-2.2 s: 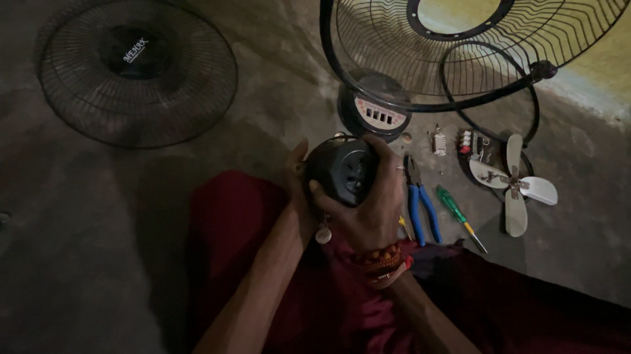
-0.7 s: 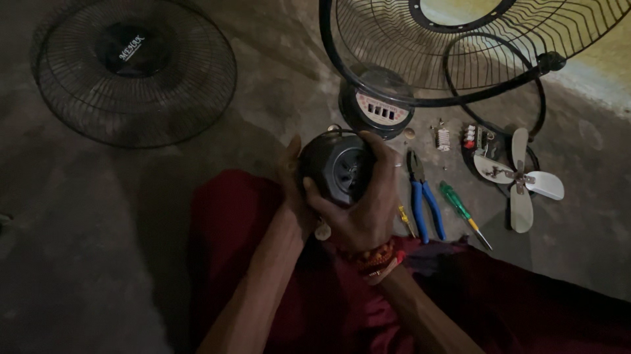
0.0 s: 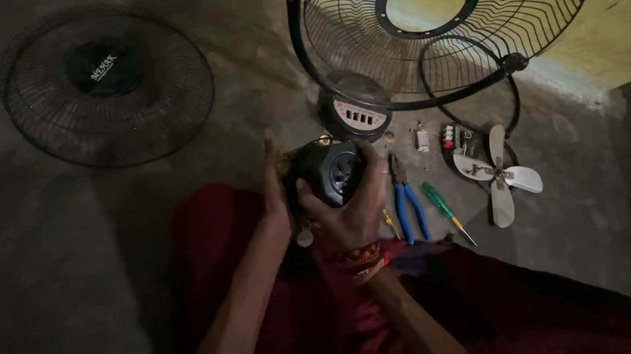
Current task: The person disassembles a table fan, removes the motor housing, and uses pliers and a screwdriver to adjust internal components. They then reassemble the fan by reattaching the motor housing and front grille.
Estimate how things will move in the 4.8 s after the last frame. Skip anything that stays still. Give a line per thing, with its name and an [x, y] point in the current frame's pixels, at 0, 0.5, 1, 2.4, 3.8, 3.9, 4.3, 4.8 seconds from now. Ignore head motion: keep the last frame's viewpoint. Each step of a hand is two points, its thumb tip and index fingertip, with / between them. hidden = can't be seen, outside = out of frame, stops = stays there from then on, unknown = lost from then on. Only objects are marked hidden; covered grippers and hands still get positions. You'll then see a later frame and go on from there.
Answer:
black fan motor with housing: [323, 177] [344, 175] [344, 176] [343, 172] [291, 140] [283, 137] [291, 136] [298, 143]
left hand: [265, 137]/[315, 142] [348, 168]/[345, 158] [351, 173]/[349, 168] [341, 173]/[342, 163] [282, 140]/[286, 133] [274, 134]/[282, 127] [287, 132]/[285, 125] [303, 143]/[283, 130]
right hand: [302, 185]/[357, 139] [323, 185]/[379, 146] [324, 186]/[376, 151] [430, 172]/[436, 163] [355, 173]/[352, 166] [338, 178]/[333, 170] [334, 163]/[338, 156] [330, 139]/[329, 131]

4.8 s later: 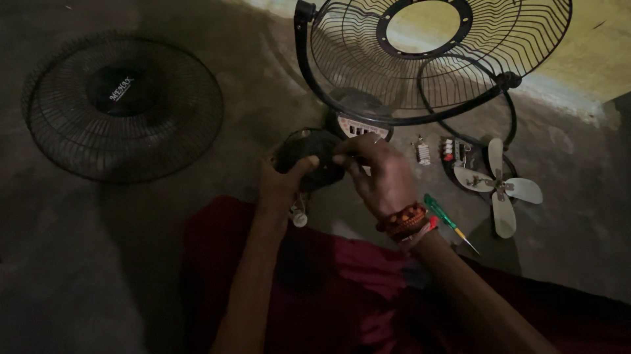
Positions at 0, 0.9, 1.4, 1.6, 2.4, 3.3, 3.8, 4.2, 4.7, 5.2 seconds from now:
black fan motor with housing: [310, 160] [310, 160] [305, 159] [302, 156] [298, 158] [300, 159] [304, 162] [326, 165] [335, 170] [333, 168]
yellow screwdriver: [391, 235] [391, 235] [391, 235] [391, 235] [391, 235] [391, 235] [391, 235] [391, 235] [397, 173] [388, 140]
left hand: [314, 160]/[295, 148] [319, 163]/[288, 147] [312, 154]/[297, 143] [309, 154]/[306, 152] [299, 152]/[288, 147] [304, 152]/[296, 148] [306, 154]/[294, 149] [332, 164]/[301, 156] [343, 168]/[309, 157] [336, 170]/[309, 162]
right hand: [341, 158]/[340, 150] [335, 157]/[336, 148] [330, 152]/[326, 148] [327, 147]/[326, 142] [318, 150]/[316, 131] [309, 149]/[309, 137] [321, 151]/[313, 138] [374, 178]/[384, 172] [403, 158]/[406, 151] [393, 134]/[404, 115]

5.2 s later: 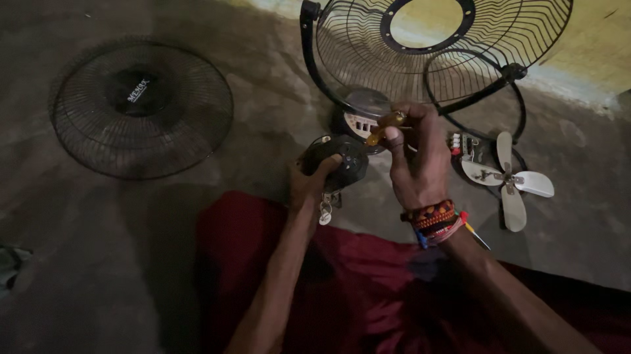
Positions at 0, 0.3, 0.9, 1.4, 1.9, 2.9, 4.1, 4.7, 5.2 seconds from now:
black fan motor with housing: [334, 163] [333, 164] [329, 161] [323, 156] [322, 153] [317, 154] [315, 156] [311, 153] [310, 153]
yellow screwdriver: [383, 131] [375, 132] [359, 136] [342, 136] hidden hidden hidden hidden hidden
left hand: [337, 165]/[311, 158] [337, 161]/[316, 151] [328, 151]/[322, 146] [324, 151]/[302, 144] [321, 150]/[297, 146] [317, 152]/[305, 145] [315, 147]/[307, 143] [308, 150]/[299, 145] [306, 146]/[299, 143]
right hand: [390, 126]/[400, 107] [382, 129]/[392, 110] [361, 134]/[372, 122] [348, 136]/[347, 115] [349, 133]/[363, 115] [330, 132]/[327, 115] [326, 124]/[326, 122] [337, 133]/[348, 127] [339, 136]/[332, 122]

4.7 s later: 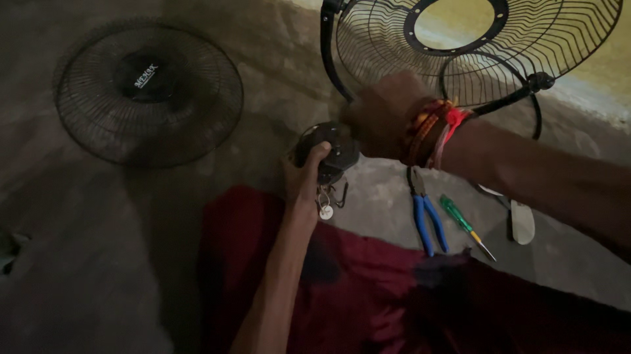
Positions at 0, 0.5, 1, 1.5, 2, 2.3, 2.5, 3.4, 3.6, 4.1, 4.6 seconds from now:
black fan motor with housing: [327, 151] [328, 152] [331, 153] [330, 155] [330, 154] [331, 149] [334, 156] [334, 169] [328, 167] [298, 124] [282, 108]
yellow screwdriver: hidden hidden hidden hidden hidden [374, 147] [392, 175] [438, 174] stops
left hand: [326, 148]/[316, 142] [325, 145]/[316, 141] [334, 150]/[312, 143] [333, 148]/[319, 141] [332, 148]/[310, 142] [329, 146]/[324, 139] [337, 151]/[324, 142] [357, 173]/[332, 154] [351, 176]/[316, 159] [338, 137]/[293, 105] [368, 166]/[359, 129]
right hand: [359, 134]/[371, 128] [360, 137]/[354, 122] [369, 140]/[365, 124] [371, 146]/[379, 138] [362, 142]/[374, 132] [375, 153]/[381, 152] [390, 172]/[398, 182] [434, 227]/[441, 207] [434, 231]/[443, 211] [434, 233]/[445, 211] [444, 141]/[457, 130]

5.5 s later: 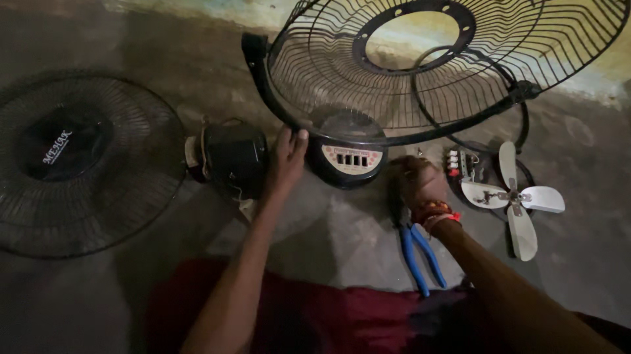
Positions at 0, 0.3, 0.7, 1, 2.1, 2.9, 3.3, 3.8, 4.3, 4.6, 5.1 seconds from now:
fan stand with rear wire grille: [399, 79] [396, 77] [352, 80] [332, 123] [356, 140] [364, 136] [357, 133] [356, 133] [351, 129] [356, 129] [365, 124]
left hand: [302, 132]/[304, 122] [306, 139]/[306, 137] [300, 156]/[284, 139] [297, 165]/[287, 149] [320, 213]/[305, 199] [337, 228]/[323, 210] [327, 226]/[314, 211] [328, 218]/[315, 209] [290, 196]/[291, 192] [321, 166]/[302, 160] [304, 172]/[284, 150]
right hand: [395, 171]/[400, 161] [412, 148]/[415, 143] [412, 144]/[407, 145] [389, 180]/[392, 171] [388, 255]/[388, 234] [432, 187]/[443, 169] [429, 176]/[443, 176] [423, 184]/[437, 178] [421, 159]/[430, 161] [411, 162]/[406, 161] [406, 169]/[418, 160]

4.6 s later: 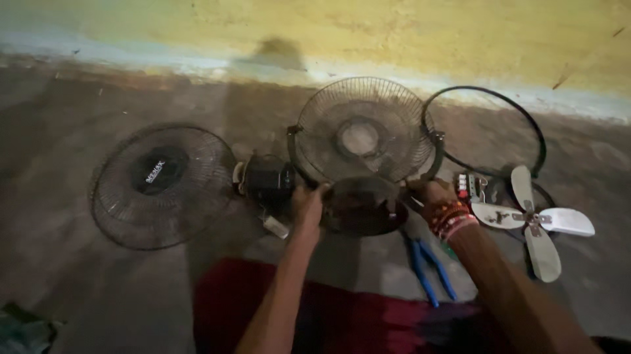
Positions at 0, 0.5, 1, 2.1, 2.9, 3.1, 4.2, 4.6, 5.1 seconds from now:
fan stand with rear wire grille: [363, 154] [370, 149] [375, 149] [375, 167] [374, 165] [373, 154] [371, 167] [379, 147] [384, 146]
left hand: [327, 183]/[315, 181] [311, 187]/[297, 170] [288, 166]/[271, 157] [303, 80]/[295, 93] [324, 193]/[299, 172] [321, 184]/[305, 180] [269, 161]/[280, 160] [302, 151]/[296, 142] [313, 177]/[297, 159]
right hand: [411, 181]/[408, 180] [409, 187]/[422, 180] [457, 173]/[467, 166] [419, 254]/[423, 232] [455, 61]/[461, 84] [422, 12]/[419, 49] [497, 113]/[473, 126] [407, 251]/[417, 228] [373, 230]/[377, 189]

